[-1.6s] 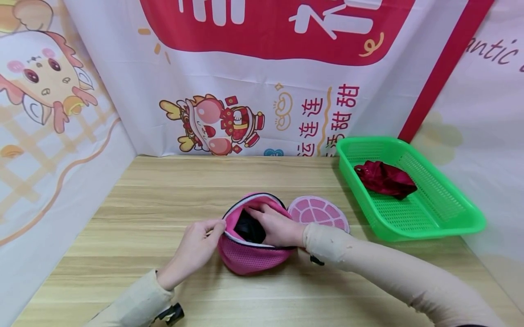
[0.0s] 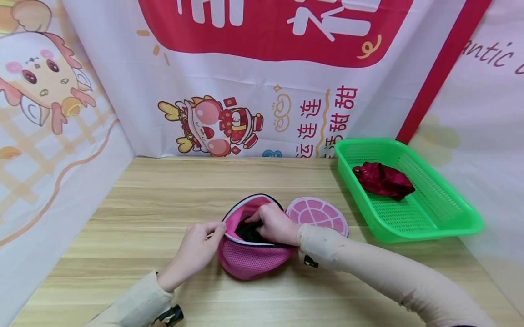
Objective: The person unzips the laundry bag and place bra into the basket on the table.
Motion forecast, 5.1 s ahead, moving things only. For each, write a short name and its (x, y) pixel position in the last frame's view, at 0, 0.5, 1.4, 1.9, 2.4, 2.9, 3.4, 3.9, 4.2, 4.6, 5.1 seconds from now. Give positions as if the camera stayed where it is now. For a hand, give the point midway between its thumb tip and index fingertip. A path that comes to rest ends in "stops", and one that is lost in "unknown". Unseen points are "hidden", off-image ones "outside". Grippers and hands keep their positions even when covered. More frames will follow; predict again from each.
black bra: (250, 232) (254, 230) (257, 232) (259, 231) (264, 224) (268, 220) (273, 218) (276, 218) (278, 217) (281, 216) (284, 212)
right hand: (247, 225) (250, 220) (255, 225) (257, 220) (261, 210) (268, 205) (274, 200) (276, 197) (278, 195) (280, 193) (283, 190)

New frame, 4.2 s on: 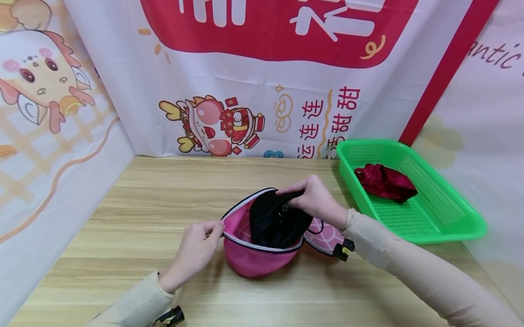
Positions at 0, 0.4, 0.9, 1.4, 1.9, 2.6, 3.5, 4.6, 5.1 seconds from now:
black bra: (279, 220) (282, 219) (285, 215) (292, 211) (300, 207) (312, 202) (332, 190) (387, 175) (400, 182)
right hand: (279, 198) (281, 196) (284, 192) (292, 188) (299, 184) (310, 181) (331, 169) (390, 159) (401, 171)

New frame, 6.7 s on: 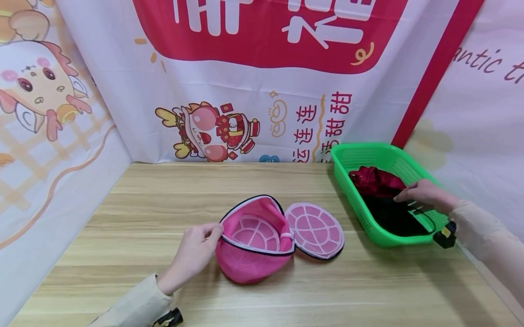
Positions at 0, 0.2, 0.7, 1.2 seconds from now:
right hand: (389, 199) (390, 194) (387, 182) (379, 174)

